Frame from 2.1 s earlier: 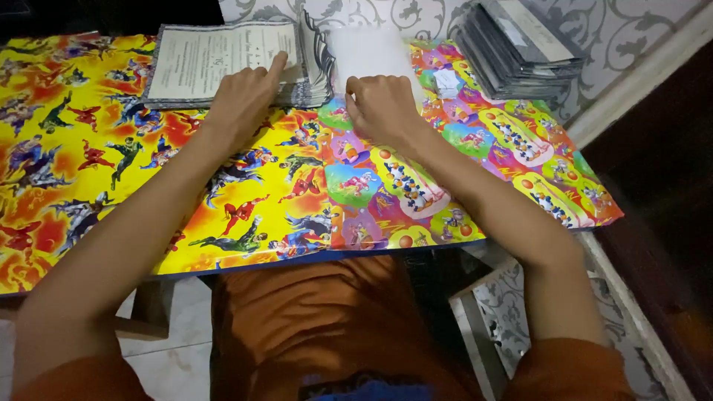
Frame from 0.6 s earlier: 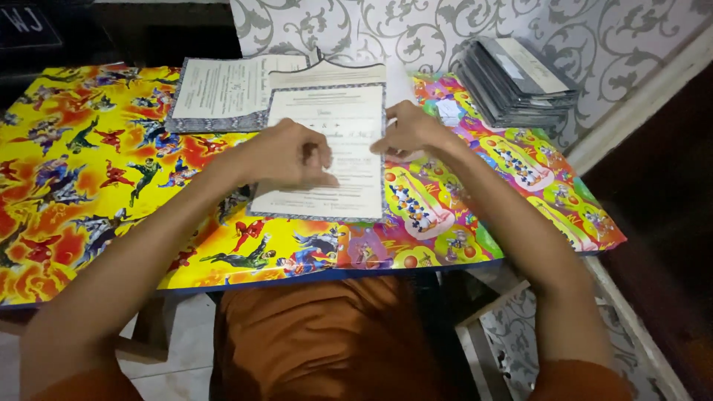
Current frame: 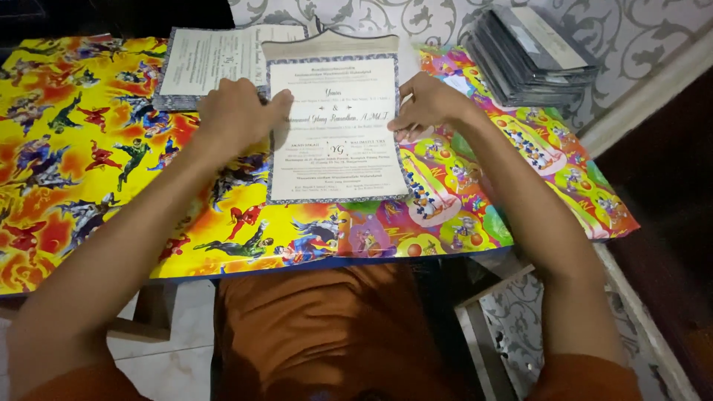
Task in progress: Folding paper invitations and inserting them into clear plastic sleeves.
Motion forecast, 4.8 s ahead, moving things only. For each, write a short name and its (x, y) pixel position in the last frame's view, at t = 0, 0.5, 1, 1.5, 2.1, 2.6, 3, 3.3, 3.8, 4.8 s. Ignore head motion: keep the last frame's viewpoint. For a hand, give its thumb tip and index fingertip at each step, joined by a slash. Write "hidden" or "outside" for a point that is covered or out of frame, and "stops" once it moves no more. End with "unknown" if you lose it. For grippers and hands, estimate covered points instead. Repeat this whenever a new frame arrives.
cream and navy paper invitation: (336, 120) (341, 116) (341, 127) (339, 124) (337, 138) (335, 130) (337, 116) (343, 156) (336, 151) (332, 155)
left hand: (292, 91)/(257, 124) (307, 124)/(303, 98) (309, 132)/(309, 112) (304, 139)/(299, 125) (289, 110)/(272, 102) (292, 107)/(270, 97) (286, 71)/(269, 94) (279, 49)/(290, 80) (306, 147)/(299, 132) (313, 190)/(299, 171)
right hand: (388, 128)/(391, 124) (398, 122)/(408, 122) (368, 131)/(368, 141) (328, 172)/(321, 157) (344, 232)/(319, 171) (340, 210)/(328, 191) (334, 169)/(329, 170) (350, 139)/(350, 133) (337, 124)/(346, 103) (340, 182)/(363, 163)

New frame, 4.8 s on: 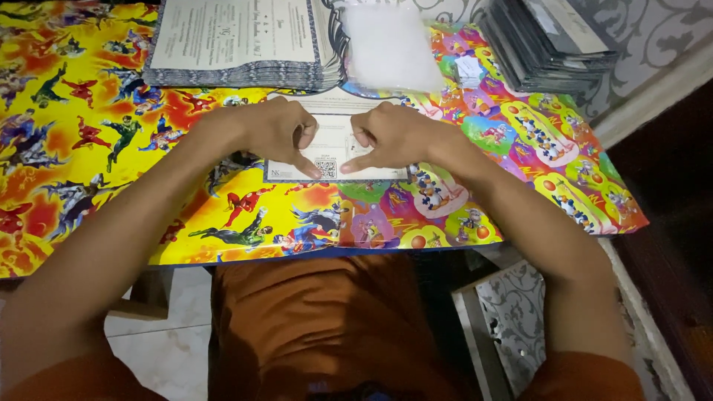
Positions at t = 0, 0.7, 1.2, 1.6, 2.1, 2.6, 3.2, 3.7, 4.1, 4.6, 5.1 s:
left hand: (315, 176)/(301, 155) (302, 178)/(289, 154) (302, 178)/(294, 156) (319, 167)/(311, 157) (322, 167)/(312, 149) (320, 171)/(311, 148) (320, 172)/(311, 150) (330, 172)/(319, 163) (309, 183)/(306, 160) (310, 181)/(306, 155) (319, 136)/(312, 92)
right hand: (344, 168)/(368, 149) (333, 177)/(336, 174) (344, 174)/(363, 179) (349, 179)/(362, 173) (347, 183)/(359, 173) (348, 185)/(359, 173) (349, 184)/(360, 174) (350, 180)/(362, 171) (374, 185)/(383, 169) (367, 176)/(384, 164) (379, 179)/(393, 161)

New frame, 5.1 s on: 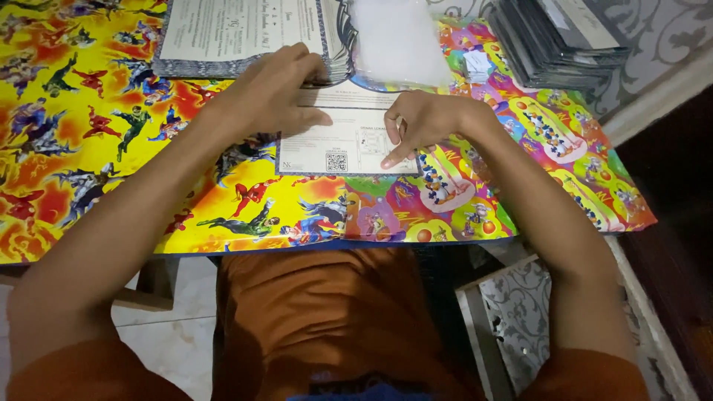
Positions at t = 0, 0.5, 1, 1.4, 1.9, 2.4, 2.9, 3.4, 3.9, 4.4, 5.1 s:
cream and navy paper invitation: (346, 133) (347, 142) (347, 142) (351, 152) (345, 137) (352, 124) (351, 132) (363, 130) (362, 137) (367, 100) (353, 67)
left hand: (328, 124)/(321, 80) (320, 127)/(324, 110) (323, 118)/(327, 106) (327, 118)/(326, 122) (334, 99)/(325, 94) (318, 76)/(316, 92) (324, 90)/(316, 99) (336, 87)/(327, 97) (338, 95)/(332, 95) (322, 72)/(330, 67) (336, 85)/(341, 92)
right hand: (386, 169)/(401, 151) (372, 145)/(375, 117) (365, 124)/(359, 123) (353, 115)/(375, 120) (377, 101)/(381, 113) (392, 87)/(391, 98) (368, 104)/(400, 112) (362, 85)/(380, 92) (374, 99)/(392, 114) (398, 69)/(406, 92) (386, 79)/(375, 67)

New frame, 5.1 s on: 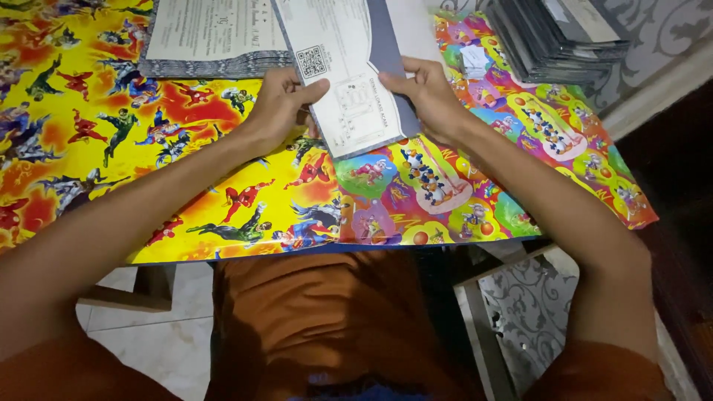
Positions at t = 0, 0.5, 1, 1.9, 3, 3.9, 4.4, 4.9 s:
cream and navy paper invitation: (345, 65) (352, 67) (349, 70) (380, 106) (354, 66) (331, 86) (323, 67) (326, 68)
left hand: (328, 84)/(334, 91) (339, 95)/(343, 90) (320, 70)/(318, 93) (337, 107)/(358, 103) (325, 77)/(301, 79) (339, 94)/(294, 57) (338, 88)/(297, 58) (333, 93)/(294, 58)
right hand: (379, 77)/(368, 65) (380, 77)/(369, 75) (375, 89)/(366, 78) (411, 52)/(392, 54) (407, 49)/(405, 59) (381, 81)/(350, 103) (345, 148)/(358, 82) (350, 153)/(359, 83)

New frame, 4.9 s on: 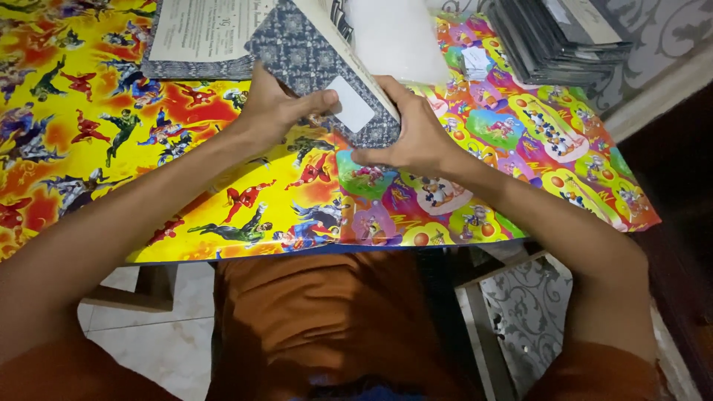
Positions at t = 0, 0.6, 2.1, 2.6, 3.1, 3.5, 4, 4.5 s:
cream and navy paper invitation: (326, 69) (328, 69) (330, 131) (324, 148) (272, 185) (264, 153) (256, 146) (230, 135)
left hand: (333, 94)/(295, 59) (323, 83)/(317, 72) (312, 74)/(323, 87) (320, 111)/(331, 111) (254, 147)/(259, 147) (292, 113)/(285, 95) (318, 178)/(334, 121) (312, 124)/(259, 86)
right hand: (350, 154)/(359, 84) (358, 145)/(365, 89) (386, 161)/(359, 68) (383, 163)/(355, 81) (361, 141)/(358, 137) (409, 78)/(405, 84) (440, 52)/(435, 41) (410, 86)/(408, 54)

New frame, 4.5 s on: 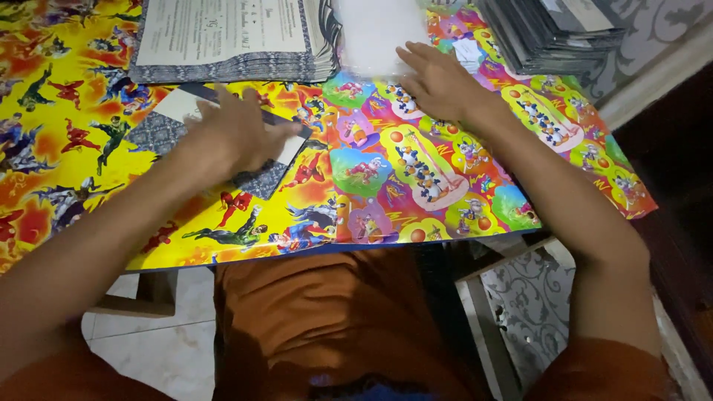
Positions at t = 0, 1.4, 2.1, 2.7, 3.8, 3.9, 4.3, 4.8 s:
cream and navy paper invitation: (219, 138) (201, 164) stops
clear plastic sleeve: hidden (384, 37) (380, 49) (373, 45) (358, 47) stops
left hand: (303, 124)/(248, 87) (275, 129)/(265, 85) (302, 58)/(298, 40) (298, 71)/(303, 40) (276, 27)/(276, 27) (275, 24)/(274, 29) (270, 19)/(276, 25) (290, 49)/(276, 31)
right hand: (402, 81)/(399, 49) (434, 33)/(426, 25) (428, 10)/(425, 19) (442, 7)/(433, 19) (415, 37)/(422, 33) (418, 37)/(422, 33) (420, 43)/(422, 40) (430, 50)/(431, 51)

